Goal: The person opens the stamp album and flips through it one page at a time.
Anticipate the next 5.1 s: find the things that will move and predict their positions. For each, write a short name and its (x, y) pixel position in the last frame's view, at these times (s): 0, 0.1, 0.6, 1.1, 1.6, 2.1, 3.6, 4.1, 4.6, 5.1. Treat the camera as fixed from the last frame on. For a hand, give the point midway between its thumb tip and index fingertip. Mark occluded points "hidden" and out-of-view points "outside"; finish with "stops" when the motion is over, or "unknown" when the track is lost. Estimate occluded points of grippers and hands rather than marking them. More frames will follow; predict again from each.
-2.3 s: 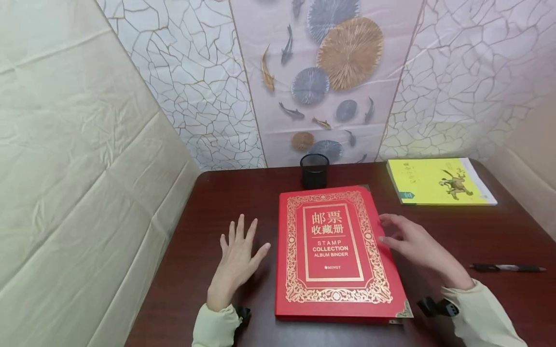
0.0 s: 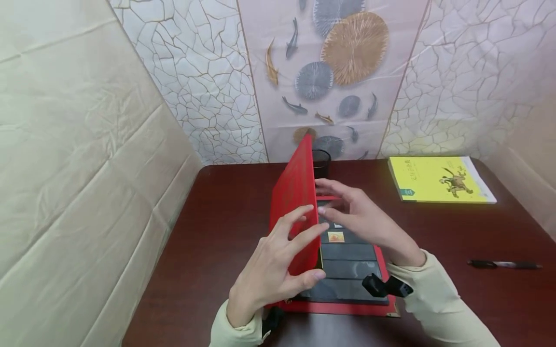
red stamp album: (320, 246) (319, 247) (318, 250) (317, 248) (304, 247) (292, 246) (279, 250) stops
left hand: (331, 246) (328, 248) (307, 249) (278, 244) (249, 242) (222, 241) (166, 253) (182, 263) (203, 275) (219, 278)
right hand: (320, 197) (317, 198) (334, 207) (350, 206) (347, 215) (351, 217) (351, 216) (349, 217) (348, 218) (352, 213)

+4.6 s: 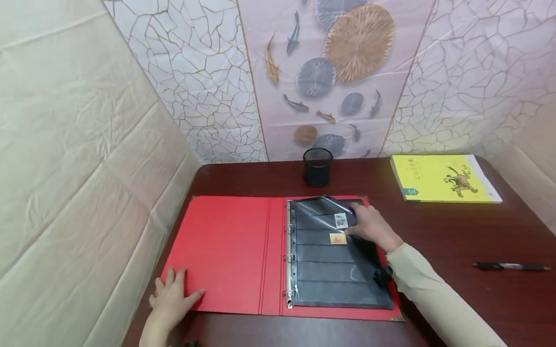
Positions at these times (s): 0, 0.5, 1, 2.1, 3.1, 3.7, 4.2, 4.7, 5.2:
left hand: (202, 279) (219, 282) unknown
right hand: (351, 219) (355, 215) (364, 209) (362, 219) (334, 207) (328, 202) (313, 202) (286, 206) (305, 205)

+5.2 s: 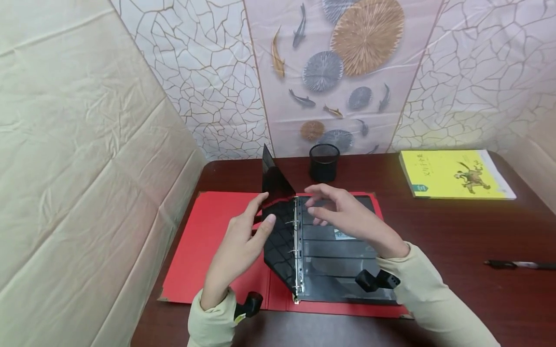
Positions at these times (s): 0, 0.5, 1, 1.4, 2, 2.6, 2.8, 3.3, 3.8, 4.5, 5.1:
left hand: (279, 205) (257, 215) (244, 219) (236, 225) (231, 233) (232, 253) (235, 260) (240, 268) stops
right hand: (311, 202) (340, 208) (349, 211) (352, 218) (358, 219) (361, 219) (361, 220) (359, 223) (362, 218) (371, 208) (381, 219)

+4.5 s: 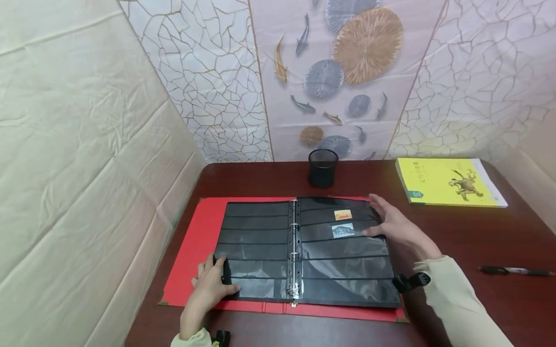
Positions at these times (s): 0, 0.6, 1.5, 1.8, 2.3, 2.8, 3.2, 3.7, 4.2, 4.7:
left hand: (239, 270) (239, 270) (236, 265) (235, 259) (246, 239) (268, 224) (289, 216) (298, 226) (299, 236) (282, 235)
right hand: (369, 212) (379, 222) (365, 211) (358, 204) (344, 196) (328, 191) (311, 190) (294, 193) (293, 195) (316, 199)

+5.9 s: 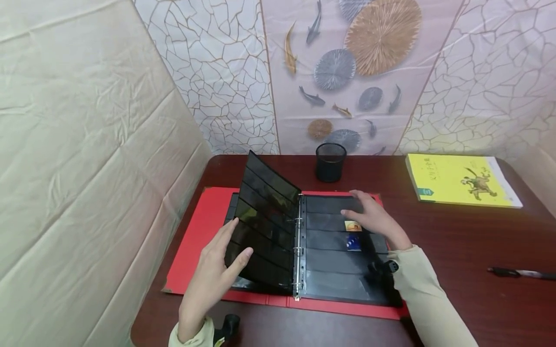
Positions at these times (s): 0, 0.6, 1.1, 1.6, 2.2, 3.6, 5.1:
left hand: (252, 233) (245, 235) (240, 235) (230, 236) (226, 241) (254, 245) (281, 249)
right hand: (351, 202) (356, 209) (358, 215) (362, 214) (362, 216) (360, 218) (376, 222)

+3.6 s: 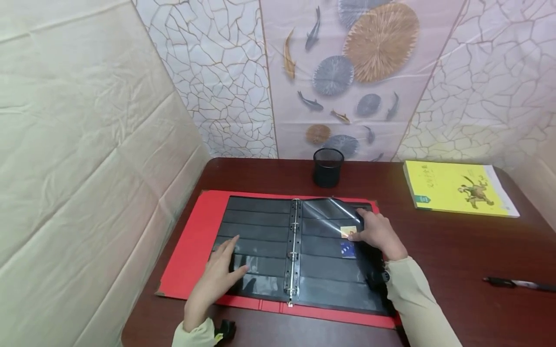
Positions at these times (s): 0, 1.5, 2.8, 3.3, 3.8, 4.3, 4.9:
left hand: (249, 249) (276, 253) (277, 254) (277, 254) (277, 252) (290, 223) (303, 223)
right hand: (357, 224) (372, 228) (372, 213) (360, 203) (351, 194) (329, 188) (305, 189)

